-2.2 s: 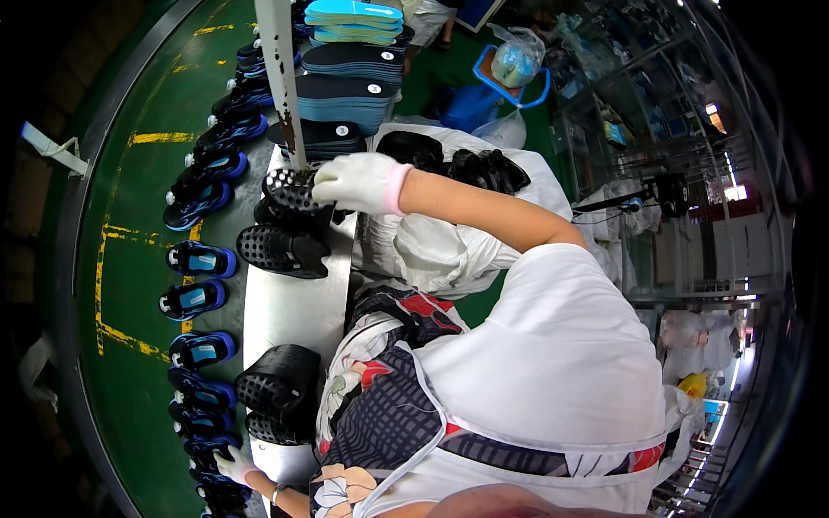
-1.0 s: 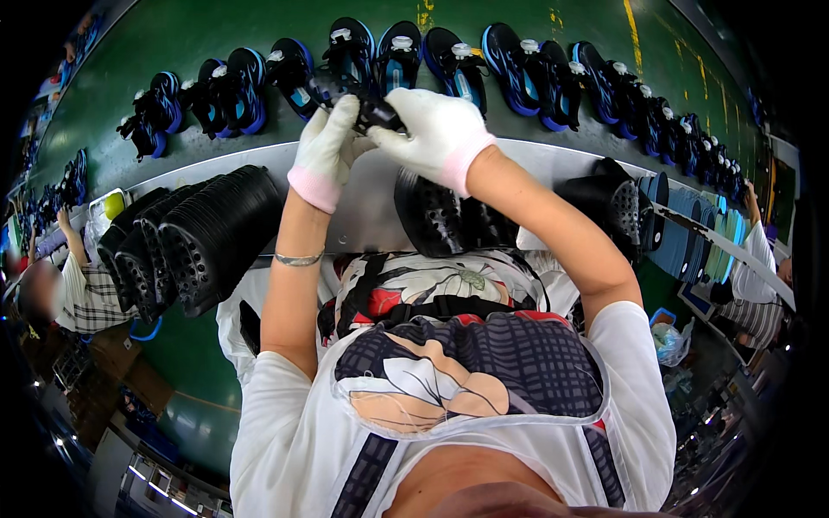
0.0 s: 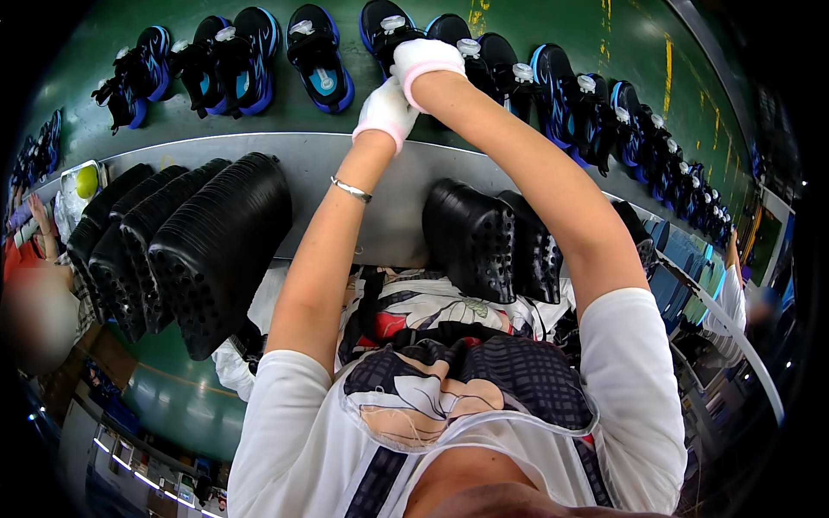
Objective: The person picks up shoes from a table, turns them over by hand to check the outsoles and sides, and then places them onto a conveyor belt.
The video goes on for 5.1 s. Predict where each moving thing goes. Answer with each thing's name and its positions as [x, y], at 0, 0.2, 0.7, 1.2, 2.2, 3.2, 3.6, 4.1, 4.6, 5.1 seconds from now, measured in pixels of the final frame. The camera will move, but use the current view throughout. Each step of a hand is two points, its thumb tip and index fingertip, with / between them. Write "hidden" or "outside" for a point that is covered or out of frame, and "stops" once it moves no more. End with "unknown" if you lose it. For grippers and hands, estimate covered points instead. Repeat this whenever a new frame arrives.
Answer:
black perforated plastic shoe insert: [634, 252] [634, 252] [634, 252] [634, 252] [613, 234] [654, 217] [521, 130] [450, 101] [439, 108] [405, 79]
left hand: [419, 94]/[407, 88] [415, 96]/[405, 92] [399, 94]/[390, 86] [361, 92]/[352, 62] [404, 79]/[394, 68] [418, 65]/[401, 45] [530, 74]/[535, 77] [438, 58]/[458, 66] [397, 132]/[391, 108] [412, 113]/[404, 101]
right hand: [404, 72]/[411, 70] [401, 75]/[400, 69] [384, 68]/[386, 63] [592, 228]/[593, 218] [608, 261]/[622, 241] [637, 266]/[654, 237] [553, 224]/[553, 175] [483, 176]/[486, 161] [462, 137]/[488, 129] [413, 86]/[430, 82]

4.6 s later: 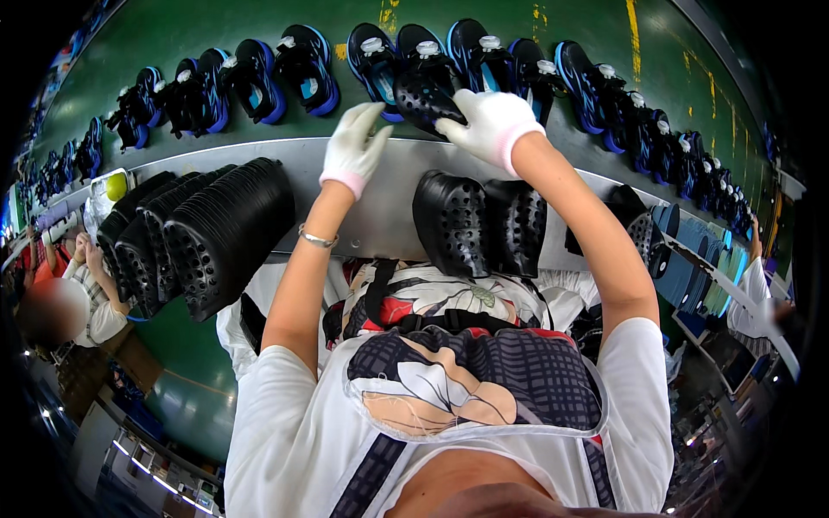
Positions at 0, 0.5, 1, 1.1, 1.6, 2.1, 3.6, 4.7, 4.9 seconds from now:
black perforated plastic shoe insert: [425, 102] [393, 80] hidden hidden hidden hidden hidden hidden hidden
black perforated plastic shoe insert: [640, 233] [640, 233] [640, 233] [640, 233] [640, 233] [640, 233] [606, 156] [380, 116] [388, 100]
left hand: [389, 128]/[383, 108] [407, 113]/[399, 103] [407, 107]/[396, 108] [407, 109]/[396, 109] [397, 103]/[390, 91] [353, 98]/[344, 75] [494, 86]/[504, 81] [382, 112]/[389, 114] [384, 129]/[374, 110]
right hand: [444, 124]/[472, 117] [400, 85]/[418, 81] [392, 87]/[390, 83] [393, 86]/[390, 81] [383, 65]/[383, 62] [582, 182]/[584, 177] [621, 238]/[628, 221] [396, 147]/[431, 138] [398, 123]/[432, 119]

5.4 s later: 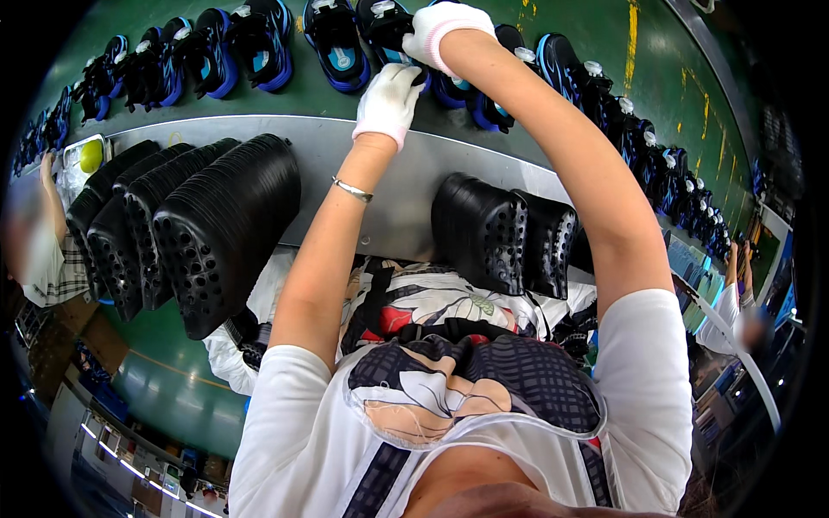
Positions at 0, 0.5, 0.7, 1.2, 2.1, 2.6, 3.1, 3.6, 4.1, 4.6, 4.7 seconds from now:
black perforated plastic shoe insert: [637, 256] [637, 256] [637, 256] [637, 256] [637, 256] [629, 248] [629, 250] [632, 247] [447, 158] [439, 68] [435, 57]
left hand: [421, 87]/[419, 74] [413, 85]/[406, 76] [412, 88]/[401, 82] [401, 89]/[392, 80] [440, 94]/[430, 65] [412, 101]/[407, 73] [400, 110]/[391, 89] [531, 120]/[517, 107] [425, 92]/[448, 108] [437, 117]/[434, 85] [435, 114]/[434, 82]
right hand: [419, 44]/[428, 39] [394, 49]/[403, 46] [398, 57]/[399, 52] [387, 56]/[383, 45] [649, 284]/[653, 273] [611, 272]/[629, 255] [615, 276]/[634, 255] [619, 283]/[651, 249] [463, 202]/[480, 166] [465, 94]/[485, 88] [467, 78]/[477, 70]

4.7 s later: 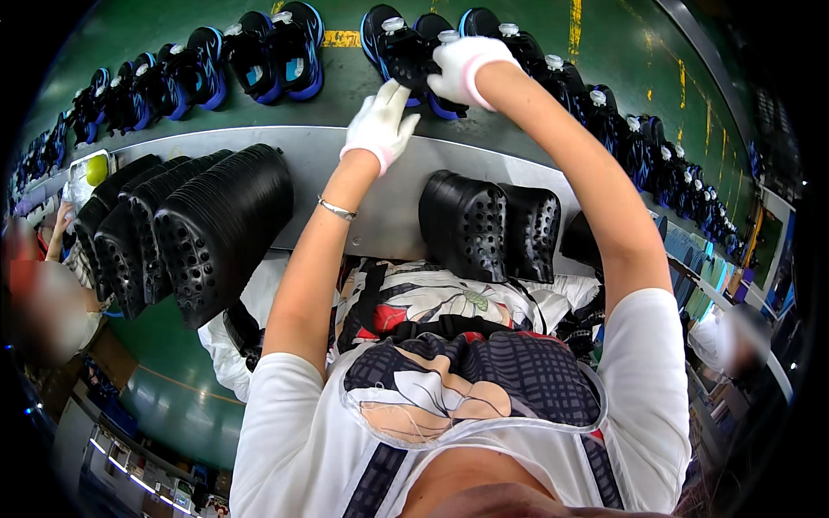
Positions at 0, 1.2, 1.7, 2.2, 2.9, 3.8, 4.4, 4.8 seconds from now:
black perforated plastic shoe insert: hidden hidden hidden [628, 252] [618, 207] [385, 123] [393, 62] hidden
left hand: [415, 117]/[411, 87] [397, 104]/[390, 98] [340, 86]/[338, 63] [359, 119]/[355, 94] [485, 150]/[477, 110] [368, 101]/[380, 102] [403, 94]/[400, 79] [400, 88]/[392, 86]
right hand: [439, 78]/[451, 71] [382, 63]/[378, 58] [596, 177]/[594, 166] [617, 286]/[625, 273] [616, 257]/[628, 243] [407, 151]/[426, 143] [409, 69]/[433, 68] [372, 66]/[385, 60]

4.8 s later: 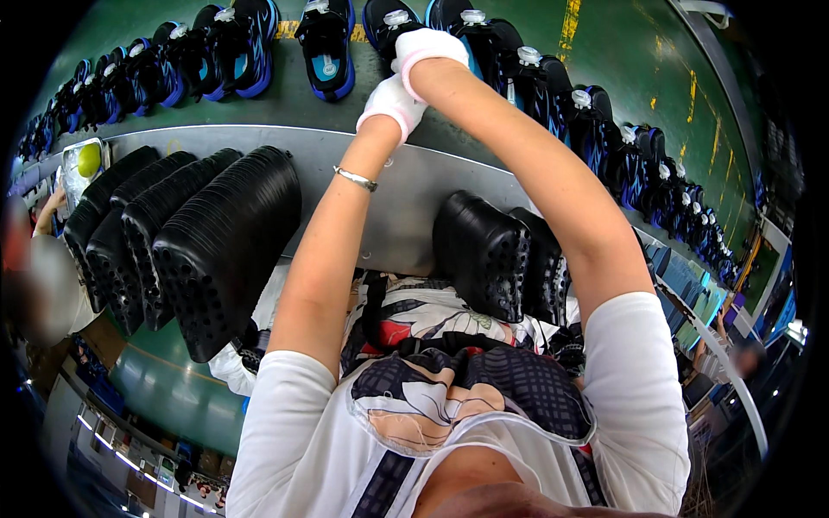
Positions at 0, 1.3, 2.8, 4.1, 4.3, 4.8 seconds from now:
black perforated plastic shoe insert: hidden [644, 293] [470, 184] hidden hidden hidden
left hand: [425, 92]/[415, 87] [434, 91]/[430, 67] [441, 115]/[457, 105] [434, 106]/[421, 94] [428, 106]/[417, 97] [417, 104]/[412, 89]
right hand: [398, 66]/[412, 59] [637, 305]/[641, 294] [488, 224]/[496, 178] [425, 76]/[424, 64] [429, 82]/[426, 73] [412, 58]/[409, 49]

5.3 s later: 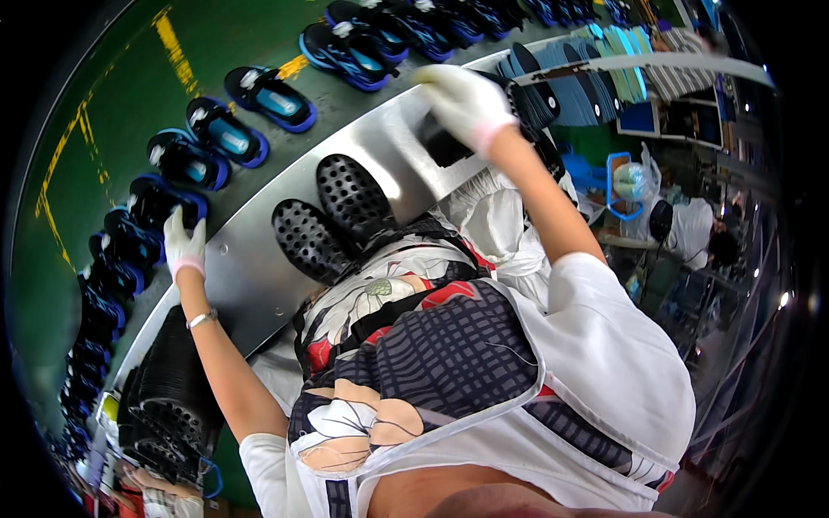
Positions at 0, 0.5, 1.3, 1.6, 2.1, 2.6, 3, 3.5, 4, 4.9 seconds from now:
black perforated plastic shoe insert: hidden [510, 110] [232, 206] [208, 226] [193, 188] [168, 187] hidden hidden hidden hidden
left hand: [197, 220]/[180, 207] [196, 226]/[181, 211] [199, 197]/[237, 164] [182, 223]/[203, 196] [192, 205]/[190, 198] [209, 185]/[203, 181] [213, 183]/[209, 185] [206, 196]/[196, 195] [190, 236]/[177, 225] [231, 214]/[223, 207]
right hand: [424, 93]/[420, 82] [529, 146]/[524, 132] [293, 211]/[265, 194] [247, 241]/[247, 204] [215, 193]/[235, 172] [177, 183]/[191, 162] [185, 184]/[185, 177] [174, 190]/[178, 177] [514, 99]/[510, 91] [506, 121]/[494, 91]

